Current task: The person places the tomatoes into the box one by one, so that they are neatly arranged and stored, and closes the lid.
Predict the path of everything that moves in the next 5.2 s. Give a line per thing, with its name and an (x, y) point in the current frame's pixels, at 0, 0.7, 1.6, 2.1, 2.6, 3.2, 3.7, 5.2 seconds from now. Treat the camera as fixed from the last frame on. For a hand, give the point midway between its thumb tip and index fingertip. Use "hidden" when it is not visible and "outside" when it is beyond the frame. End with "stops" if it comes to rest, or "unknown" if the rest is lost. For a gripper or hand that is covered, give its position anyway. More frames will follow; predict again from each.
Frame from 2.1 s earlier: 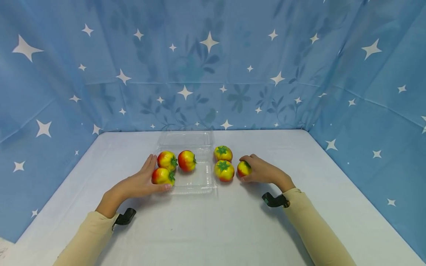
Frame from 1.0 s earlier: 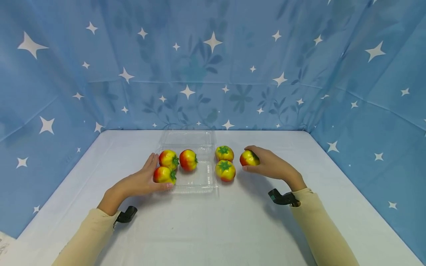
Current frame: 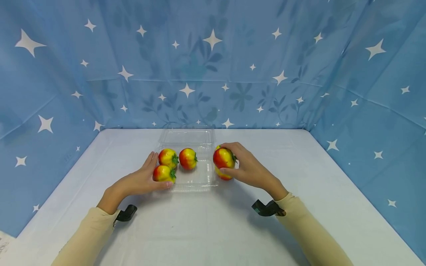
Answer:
red and yellow tomato: (224, 159) (204, 159) (189, 170) (187, 173) stops
right hand: (223, 160) (203, 159) (185, 170) (184, 173) (184, 174) (183, 175) (185, 172) (191, 164)

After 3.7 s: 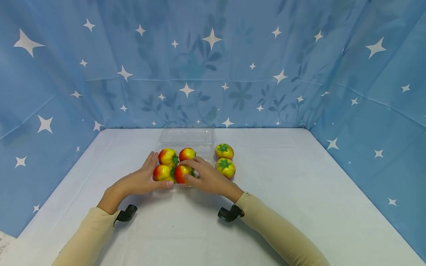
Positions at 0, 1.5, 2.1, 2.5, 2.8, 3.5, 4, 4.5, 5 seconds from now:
right hand: (185, 172) (190, 164) (206, 146) (220, 140) (225, 143) (228, 149) (228, 149) (232, 151) (233, 145)

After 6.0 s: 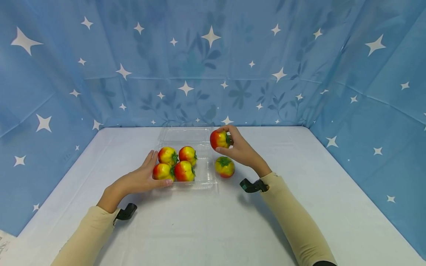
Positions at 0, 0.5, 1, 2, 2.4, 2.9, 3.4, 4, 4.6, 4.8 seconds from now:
red and yellow tomato: (220, 140) (209, 145) (205, 150) (203, 154) stops
right hand: (220, 140) (211, 146) (207, 151) (205, 156) (204, 157) (205, 157) (204, 156) (209, 148) (220, 151) (222, 157)

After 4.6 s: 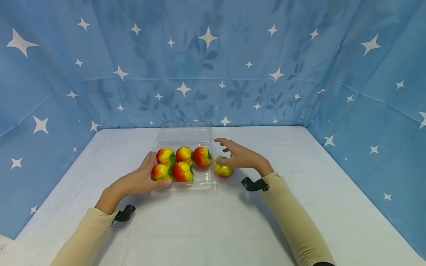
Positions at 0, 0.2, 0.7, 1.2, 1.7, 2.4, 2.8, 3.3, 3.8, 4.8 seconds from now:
red and yellow tomato: (223, 168) (223, 168) (222, 165) (222, 165) (224, 160) (227, 148) (228, 143) (218, 145) (206, 154) (203, 168)
right hand: (218, 151) (220, 157) (221, 164) (222, 167) (224, 163) (227, 149) (228, 143) (219, 146) (207, 154) (204, 170)

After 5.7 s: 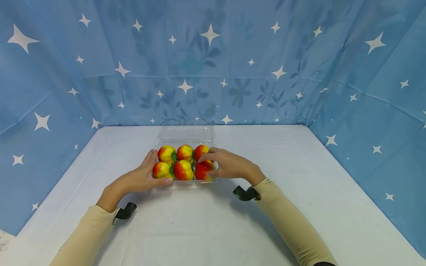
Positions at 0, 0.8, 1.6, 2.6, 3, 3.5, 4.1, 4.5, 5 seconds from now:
right hand: (206, 170) (217, 142) (217, 143) (217, 143) (219, 141) (218, 142) (222, 140) (219, 146) (219, 149)

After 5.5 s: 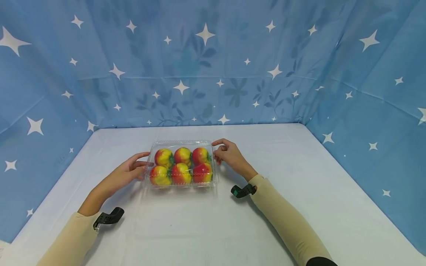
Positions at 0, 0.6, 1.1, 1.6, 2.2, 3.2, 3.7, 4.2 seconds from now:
left hand: (151, 160) (147, 175) (149, 176) (150, 176) (149, 175) stops
right hand: (216, 149) (215, 150) (215, 150) (215, 150) (215, 149) (220, 164) (220, 187) (219, 187)

